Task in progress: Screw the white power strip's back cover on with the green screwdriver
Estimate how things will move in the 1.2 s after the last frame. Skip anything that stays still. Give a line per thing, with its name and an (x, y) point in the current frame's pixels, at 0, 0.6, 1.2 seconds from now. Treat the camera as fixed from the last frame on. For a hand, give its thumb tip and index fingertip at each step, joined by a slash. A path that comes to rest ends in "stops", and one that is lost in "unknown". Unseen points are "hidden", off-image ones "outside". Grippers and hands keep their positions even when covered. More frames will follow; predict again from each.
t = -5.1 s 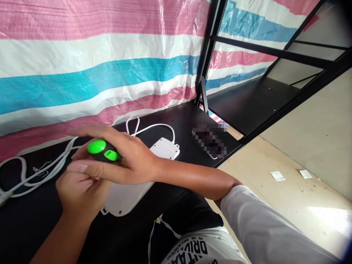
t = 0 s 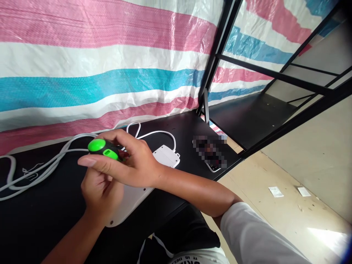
green and black screwdriver: (109, 153) (112, 152) (151, 138)
left hand: (124, 165)/(119, 161) (126, 164)/(126, 155) (145, 190)/(143, 158)
right hand: (78, 173)/(87, 150) (82, 168)/(94, 151) (142, 107)/(140, 127)

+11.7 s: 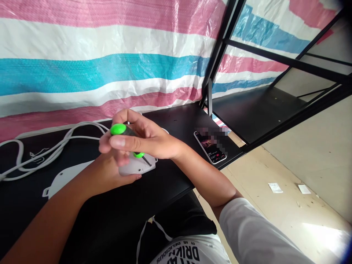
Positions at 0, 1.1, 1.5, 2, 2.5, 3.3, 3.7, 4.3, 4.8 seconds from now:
green and black screwdriver: (131, 142) (132, 146) (131, 146) (137, 141) (134, 141) (116, 156) (122, 157) (123, 150) (125, 149)
white power strip: (102, 172) (102, 173) (102, 173) (102, 172) (105, 172) (114, 174) (117, 173) stops
left hand: (139, 172)/(135, 152) (139, 172)/(138, 152) (140, 172)/(141, 147) (139, 171)/(143, 148) (138, 172)/(139, 148) (138, 182)/(138, 149) (142, 181)/(140, 148) (95, 202)/(86, 165) (92, 205)/(78, 167)
right hand: (107, 150)/(116, 133) (113, 134)/(115, 134) (109, 150)/(118, 135) (121, 134)/(114, 128) (123, 118)/(120, 126) (114, 141)/(115, 139) (128, 135)/(120, 150) (126, 128)/(121, 138) (124, 121)/(121, 136)

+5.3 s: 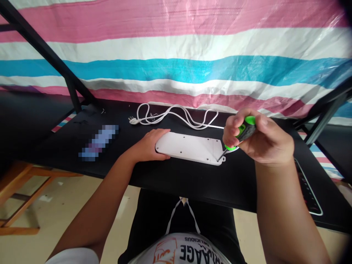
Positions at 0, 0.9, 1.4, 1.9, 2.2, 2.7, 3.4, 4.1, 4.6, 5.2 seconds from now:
green and black screwdriver: (238, 138) (238, 137) (235, 136) (270, 115) (270, 113) (251, 116) (233, 123) (228, 122) (232, 124) (238, 120)
white power strip: (189, 148) (191, 147) (189, 146) (187, 146) (188, 145) (188, 145) (189, 150) (193, 158) (193, 156) (190, 152)
left hand: (169, 157)/(170, 131) (194, 163)/(201, 138) (193, 161)/(200, 138) (192, 162)/(202, 138) (193, 160)/(203, 137) (193, 159)/(202, 136) (194, 165)/(202, 143) (197, 176)/(205, 151) (199, 174)/(206, 149) (187, 164)/(196, 140)
right hand: (262, 117)/(239, 126) (267, 116)/(238, 128) (250, 130)/(235, 130) (319, 90)/(281, 94) (328, 89)/(291, 92) (289, 98)/(256, 96) (242, 107)/(236, 104) (237, 109)/(234, 103) (242, 108)/(234, 104) (250, 102)/(235, 103)

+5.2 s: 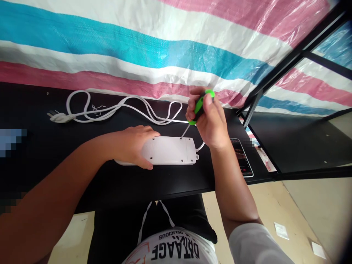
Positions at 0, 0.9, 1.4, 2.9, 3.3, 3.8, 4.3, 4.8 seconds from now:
white power strip: (155, 150) (155, 150) (155, 150) (158, 152) (160, 152) (162, 152) (163, 153) (177, 147)
left hand: (152, 165)/(160, 136) (151, 166)/(160, 138) (151, 164)/(160, 138) (153, 167)/(162, 141) (156, 168)/(163, 141) (133, 164)/(143, 134) (139, 170)/(142, 138) (157, 167)/(155, 133)
right hand: (207, 93)/(194, 93) (210, 94)/(195, 92) (213, 99)/(192, 102) (209, 94)/(194, 92) (203, 97)/(197, 96) (203, 99)/(200, 101) (204, 95)/(202, 101) (237, 77)/(208, 92)

